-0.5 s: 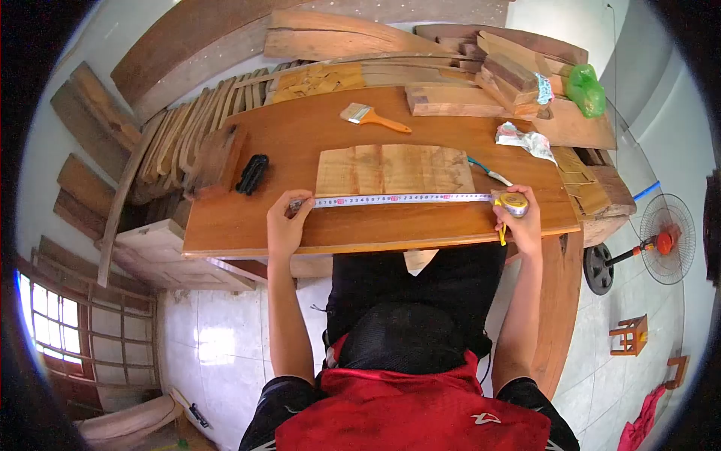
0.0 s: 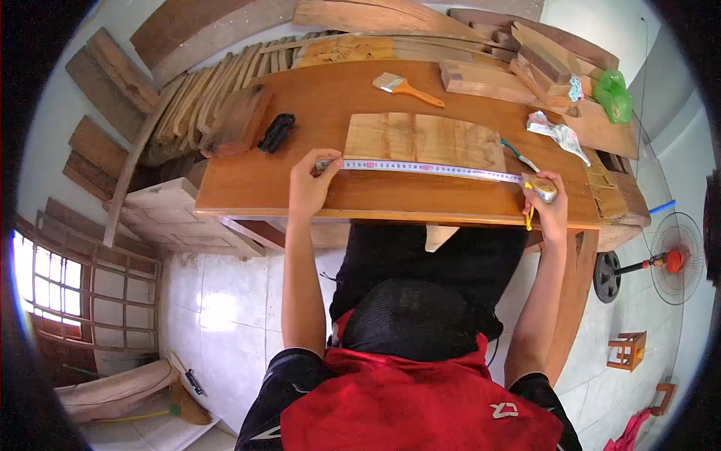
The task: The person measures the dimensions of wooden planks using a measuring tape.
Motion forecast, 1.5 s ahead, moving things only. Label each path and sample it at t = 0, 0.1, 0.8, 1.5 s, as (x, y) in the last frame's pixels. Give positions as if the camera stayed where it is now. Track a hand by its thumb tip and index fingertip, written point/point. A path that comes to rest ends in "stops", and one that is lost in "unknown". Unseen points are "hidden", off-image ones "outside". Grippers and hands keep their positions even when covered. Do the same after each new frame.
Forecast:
yellow and silver tape measure: (542, 189) (543, 189) (544, 187) (596, 189)
right hand: (526, 191)/(538, 177) (525, 190)/(539, 175) (526, 191)/(541, 174) (585, 186)/(605, 176)

